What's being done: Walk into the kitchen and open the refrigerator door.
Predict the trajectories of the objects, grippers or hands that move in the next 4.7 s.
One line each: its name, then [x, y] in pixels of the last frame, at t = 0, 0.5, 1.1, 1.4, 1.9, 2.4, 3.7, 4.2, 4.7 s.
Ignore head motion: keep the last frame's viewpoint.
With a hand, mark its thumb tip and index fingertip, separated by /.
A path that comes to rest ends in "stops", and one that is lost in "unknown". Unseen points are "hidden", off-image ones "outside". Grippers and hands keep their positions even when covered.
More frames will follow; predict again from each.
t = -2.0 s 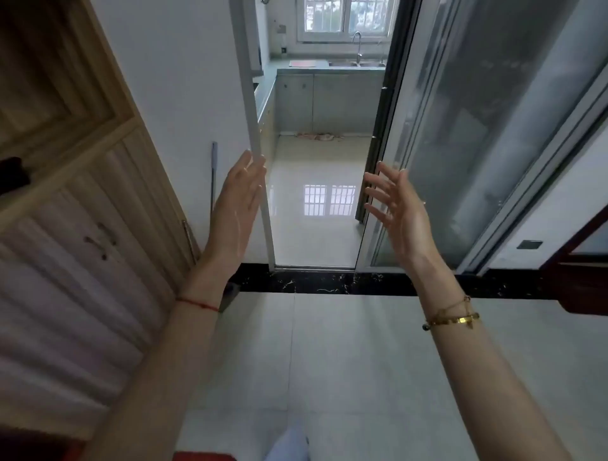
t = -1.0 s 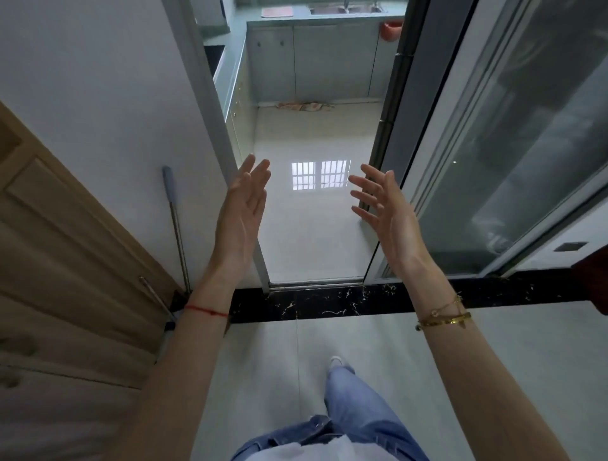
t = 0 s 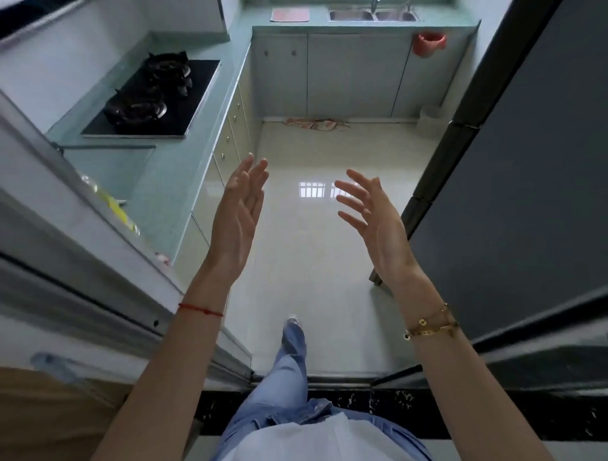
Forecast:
left hand: [243, 175]/[256, 154] [266, 78]/[272, 72] [289, 39]/[295, 36] [291, 15]/[295, 11] outside outside outside outside outside
right hand: [373, 181]/[348, 173] [338, 83]/[324, 85] [346, 47]/[336, 49] [344, 25]/[333, 27] [338, 11]/[330, 15] outside outside/[452, 6] outside/[460, 2] outside

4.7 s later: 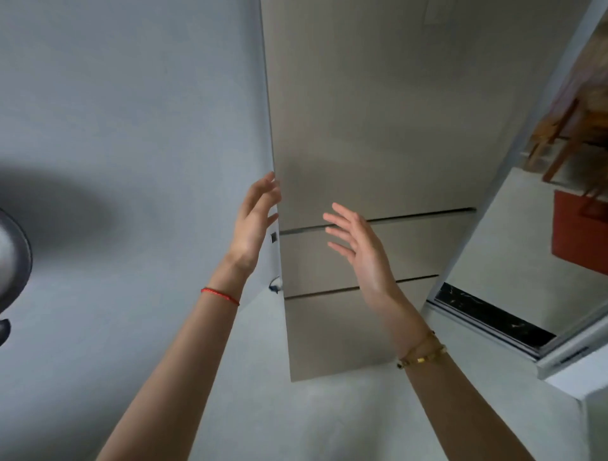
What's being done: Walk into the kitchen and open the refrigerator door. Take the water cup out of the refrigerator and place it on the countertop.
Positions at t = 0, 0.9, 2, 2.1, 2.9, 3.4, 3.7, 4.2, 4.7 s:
beige upper refrigerator door: [404, 109] [414, 75] [468, 104] [489, 112] outside outside outside outside outside
left hand: [278, 190]/[277, 173] [283, 161]/[284, 151] [329, 215]/[350, 206] [346, 221]/[365, 211] [470, 257]/[498, 247] [509, 259]/[542, 244] [511, 223]/[540, 203] [450, 194]/[467, 177] [445, 194]/[459, 174]
right hand: [353, 216]/[333, 206] [342, 193]/[325, 184] [348, 245]/[341, 226] [364, 253]/[364, 226] [570, 314]/[589, 283] [551, 267]/[557, 249] [535, 229]/[544, 214] [556, 211]/[565, 235] [562, 193]/[563, 206]

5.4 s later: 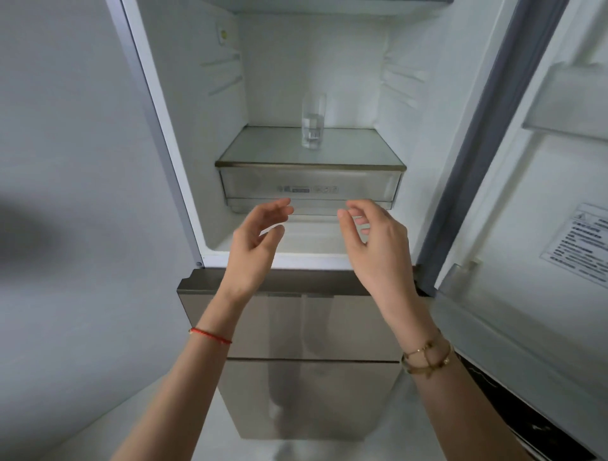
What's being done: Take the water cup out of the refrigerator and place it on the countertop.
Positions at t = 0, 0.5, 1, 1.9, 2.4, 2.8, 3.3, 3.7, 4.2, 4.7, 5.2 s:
clear glass water cup: [313, 122] [313, 122] [313, 122] [315, 119] [312, 115] [292, 152] [282, 247] [259, 333] outside hidden hidden
left hand: [279, 229]/[290, 202] [265, 149]/[270, 129] [299, 124]/[290, 108] [310, 130]/[305, 117] [309, 124]/[301, 110] [287, 168]/[282, 148] [274, 270]/[269, 238] [249, 367]/[244, 329] outside unknown
right hand: [343, 209]/[349, 204] [319, 146]/[325, 148] [322, 117]/[333, 118] [316, 118]/[322, 117] [314, 115]/[321, 110] [295, 153]/[305, 146] [286, 258]/[297, 244] [264, 354]/[278, 328] outside unknown

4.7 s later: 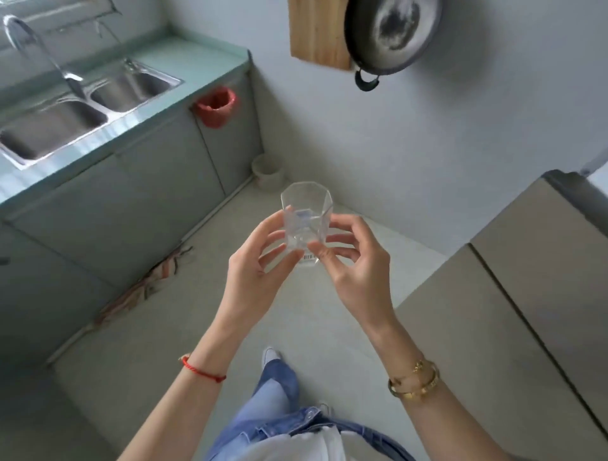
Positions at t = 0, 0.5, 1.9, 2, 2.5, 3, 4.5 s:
clear glass water cup: [307, 221] [119, 205] outside outside outside outside outside
left hand: [299, 250]/[290, 211] [119, 226]/[94, 200] outside outside outside outside outside
right hand: [310, 241]/[326, 221] [120, 213]/[131, 194] outside outside outside outside outside

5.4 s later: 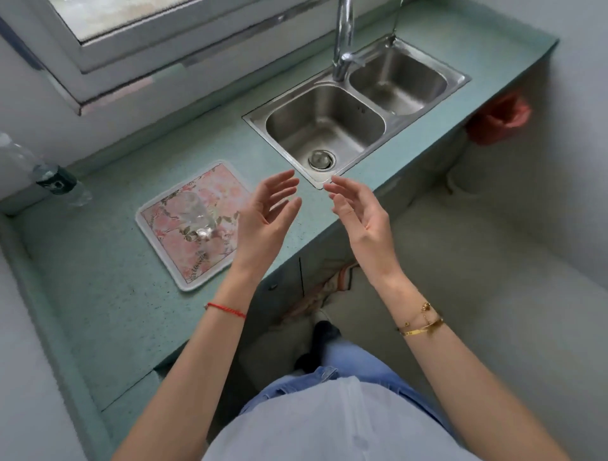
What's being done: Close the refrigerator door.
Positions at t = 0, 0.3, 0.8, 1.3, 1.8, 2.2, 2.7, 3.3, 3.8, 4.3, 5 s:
left hand: [299, 200]/[292, 175] [430, 211]/[431, 186] outside outside outside unknown
right hand: [335, 194]/[334, 177] [484, 219]/[481, 200] outside outside unknown

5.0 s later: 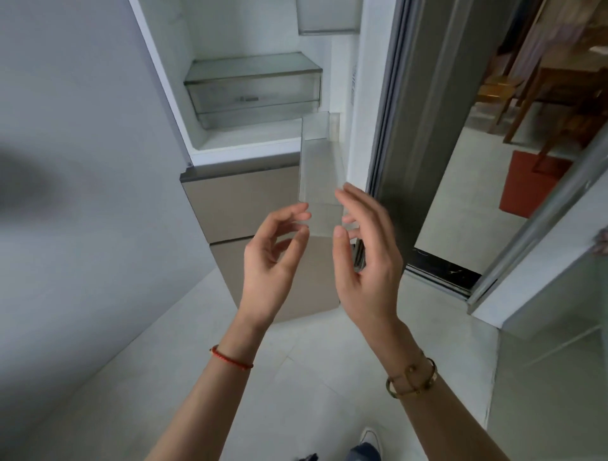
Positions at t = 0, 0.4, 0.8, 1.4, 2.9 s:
beige upper refrigerator door: [380, 119] [284, 130] [267, 94] [252, 71] [226, 71]
left hand: [304, 231]/[307, 211] [262, 244]/[264, 225] [232, 230]/[216, 196] [186, 170]/[159, 155] [178, 154]/[153, 118]
right hand: [344, 224]/[342, 195] [304, 227]/[337, 187] [233, 212]/[240, 179] [191, 167]/[191, 141] [172, 121]/[171, 95]

